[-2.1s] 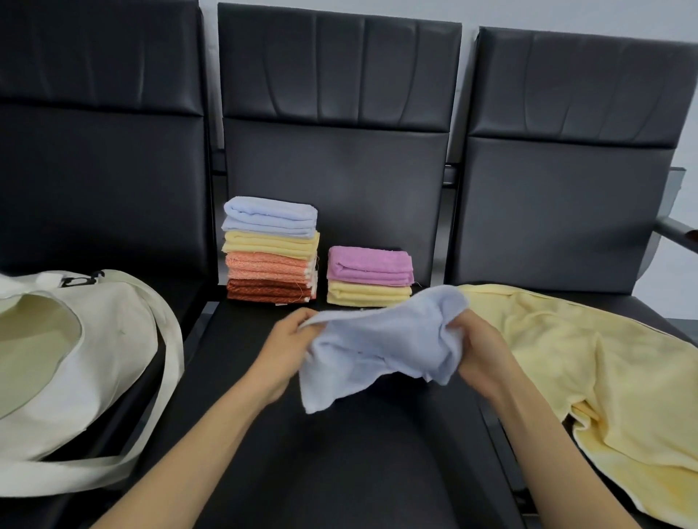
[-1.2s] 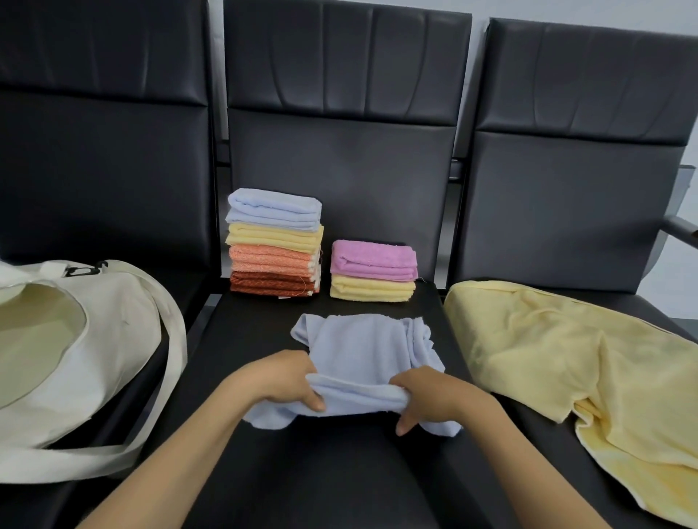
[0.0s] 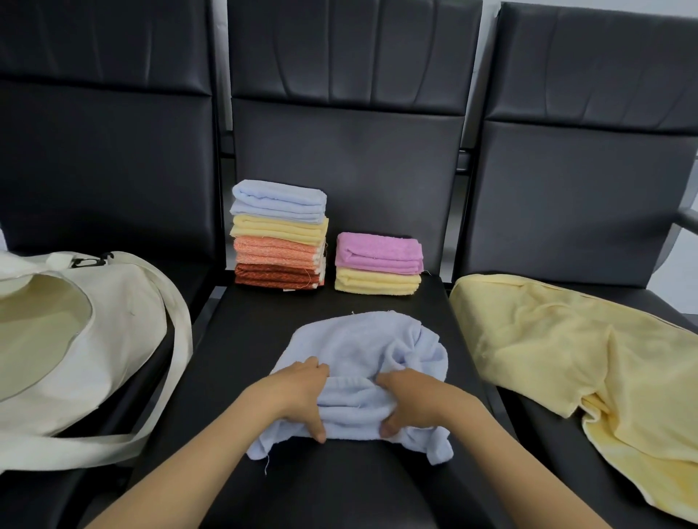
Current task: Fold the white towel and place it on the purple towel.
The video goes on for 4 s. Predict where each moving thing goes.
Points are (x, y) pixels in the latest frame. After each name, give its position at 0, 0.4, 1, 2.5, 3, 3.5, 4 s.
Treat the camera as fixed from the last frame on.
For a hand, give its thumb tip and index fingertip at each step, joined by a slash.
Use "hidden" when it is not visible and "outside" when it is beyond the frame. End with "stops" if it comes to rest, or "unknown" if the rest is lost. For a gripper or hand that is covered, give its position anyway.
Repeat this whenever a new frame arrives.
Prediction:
pale blue-white towel: (357, 382) (365, 358) (361, 370) (374, 415) (376, 396) (344, 372) (355, 317)
left hand: (327, 432)/(319, 391) (341, 365)/(328, 353) (311, 394)/(301, 384) (316, 446)/(313, 408) (326, 395)/(319, 370) (303, 300)/(310, 291) (279, 328)/(301, 307)
right hand: (384, 429)/(378, 394) (394, 350)/(398, 342) (392, 388)/(391, 381) (441, 444)/(427, 416) (428, 379)/(433, 370) (447, 305)/(442, 300) (427, 342)/(421, 324)

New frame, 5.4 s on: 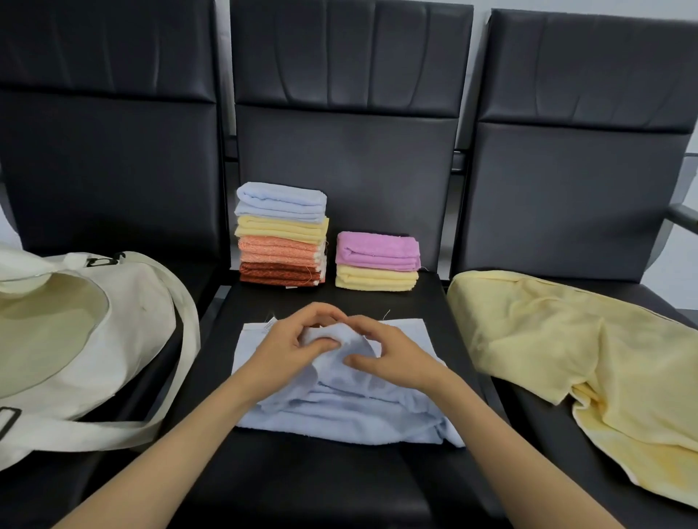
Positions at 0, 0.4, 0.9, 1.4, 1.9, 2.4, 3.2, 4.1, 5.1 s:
pale blue-white towel: (347, 387) (345, 384) (344, 383) (350, 393) (350, 400) (351, 399) (379, 269) (365, 238) (355, 240)
left hand: (334, 338)/(347, 318) (299, 313)/(299, 309) (262, 332)/(266, 323) (261, 320)/(261, 324) (264, 331)/(262, 332) (260, 335)/(256, 334) (232, 177)/(239, 171) (219, 166)/(225, 164) (199, 174)/(214, 180)
right hand: (344, 358)/(332, 332) (353, 351)/(372, 353) (393, 348)/(419, 354) (421, 341)/(447, 343) (426, 345)/(430, 332) (435, 343)/(449, 341) (541, 196)/(559, 200) (517, 196)/(511, 200) (520, 194)/(502, 205)

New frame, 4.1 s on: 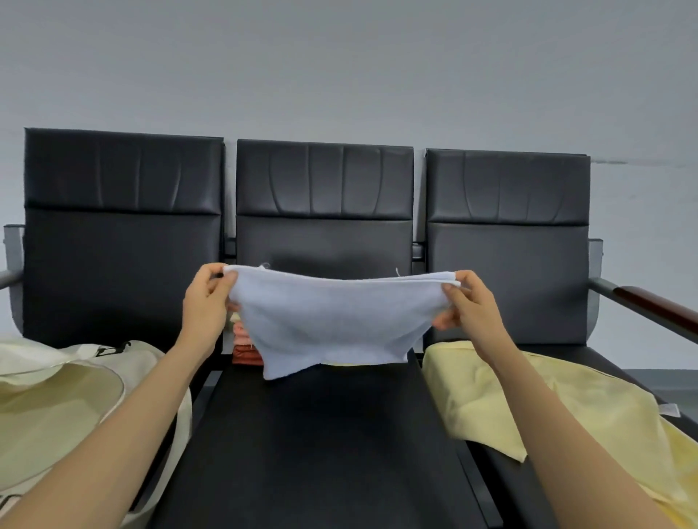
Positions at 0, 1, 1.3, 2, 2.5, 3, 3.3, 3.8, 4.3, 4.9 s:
pale blue-white towel: (340, 319) (333, 320) (329, 406) (330, 437) (331, 448) (324, 440) (324, 439) (328, 449) (336, 447) (335, 445)
left hand: (231, 271)/(236, 269) (216, 277)/(227, 280) (223, 356)/(220, 369) (240, 383)/(243, 394) (253, 404)/(242, 416) (268, 420)/(272, 386) (287, 404)/(295, 369) (338, 418)/(341, 385) (354, 424)/(357, 402) (311, 446)/(290, 425)
right hand: (447, 283)/(443, 286) (448, 281)/(438, 289) (439, 347)/(447, 359) (421, 381)/(418, 390) (413, 390)/(418, 392) (352, 465)/(348, 421) (332, 470)/(331, 420) (358, 422)/(355, 427) (361, 420)/(361, 424) (361, 439)/(387, 418)

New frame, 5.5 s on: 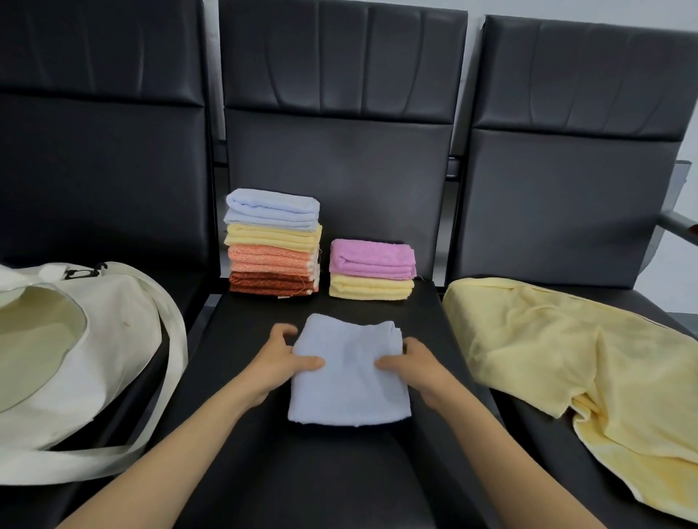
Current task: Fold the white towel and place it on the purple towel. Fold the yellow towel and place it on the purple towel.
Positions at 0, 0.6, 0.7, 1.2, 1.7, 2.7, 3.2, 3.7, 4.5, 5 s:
pale blue-white towel: (349, 373) (353, 349) (354, 347) (353, 338) (352, 336) (379, 227) (370, 238) stops
pale yellow towel: (580, 352) (580, 352) (580, 352) (580, 352) (580, 352) (580, 352) (580, 352) (580, 352) (580, 352) (595, 357)
left hand: (324, 360)/(304, 334) (318, 356)/(315, 305) (318, 352)/(317, 307) (307, 345)/(313, 323) (311, 317)/(298, 300) (346, 234)/(359, 214) (343, 240)/(346, 228) (353, 260)/(365, 225) (517, 379)/(516, 358) (533, 353)/(532, 347)
right hand: (376, 361)/(387, 344) (382, 355)/(377, 314) (385, 355)/(379, 315) (385, 343)/(389, 321) (390, 320)/(387, 306) (413, 237)/(403, 217) (401, 246)/(396, 236) (415, 276)/(419, 245) (531, 386)/(542, 368) (568, 342)/(555, 339)

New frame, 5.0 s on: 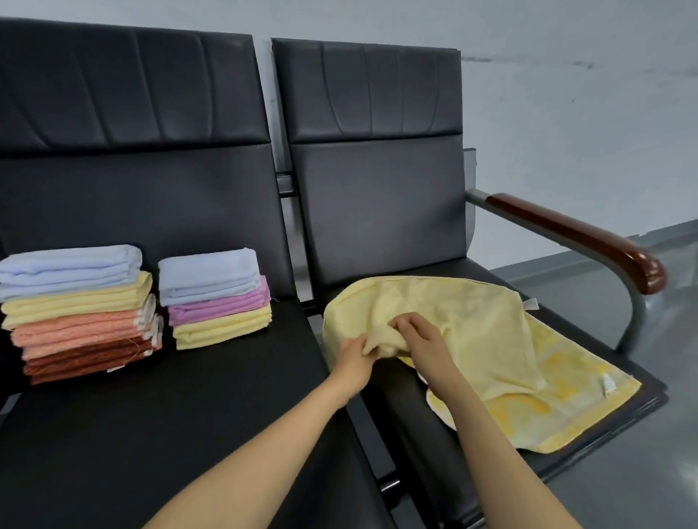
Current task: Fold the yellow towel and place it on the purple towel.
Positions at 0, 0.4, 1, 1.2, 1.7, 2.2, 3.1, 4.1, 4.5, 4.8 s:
pale yellow towel: (447, 325) (435, 333) (416, 331) (386, 336) (234, 330) (191, 399) (210, 385) (199, 415) (223, 401) (208, 421)
left hand: (379, 344)/(382, 338) (373, 335)/(373, 320) (368, 315)/(383, 332) (368, 324)/(380, 331) (175, 309)/(198, 300) (129, 369)/(157, 368) (71, 384)/(65, 401) (148, 452)/(156, 416) (137, 395)/(153, 372) (155, 453)/(170, 411)
right hand: (399, 326)/(389, 328) (400, 329)/(391, 315) (444, 337)/(448, 330) (406, 307)/(406, 272) (233, 308)/(199, 297) (186, 424)/(193, 398) (206, 340)/(208, 347) (203, 398)/(189, 398) (183, 404)/(183, 384) (236, 391)/(242, 401)

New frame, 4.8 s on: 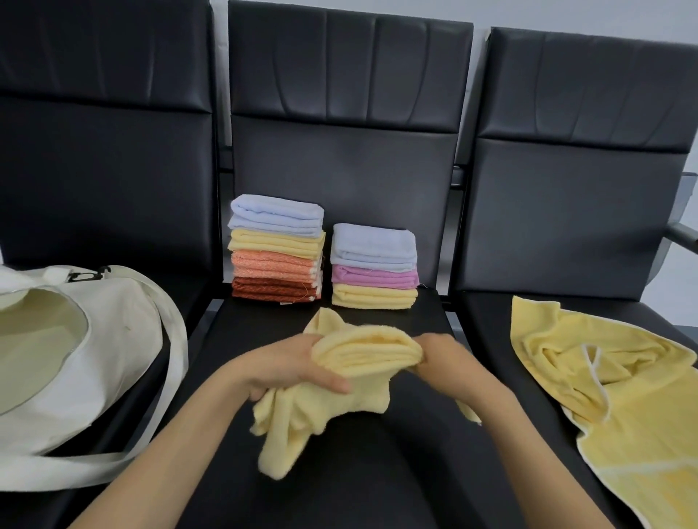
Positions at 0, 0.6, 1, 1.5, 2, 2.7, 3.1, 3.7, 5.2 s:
pale yellow towel: (344, 373) (369, 368) (358, 386) (347, 391) (345, 390) (358, 393) (385, 381) (401, 379) (349, 350)
left hand: (357, 386)/(363, 356) (333, 335)/(338, 323) (316, 406)/(318, 391) (331, 371)/(334, 358) (330, 395)/(335, 362) (353, 401)/(367, 367) (358, 370)/(364, 349) (329, 356)/(322, 341) (276, 385)/(299, 347)
right hand: (403, 359)/(407, 370) (405, 353)/(387, 329) (407, 361)/(405, 361) (367, 368)/(370, 354) (382, 377)/(367, 366) (420, 359)/(417, 357) (422, 352)/(410, 339) (456, 382)/(440, 338) (425, 365)/(418, 340)

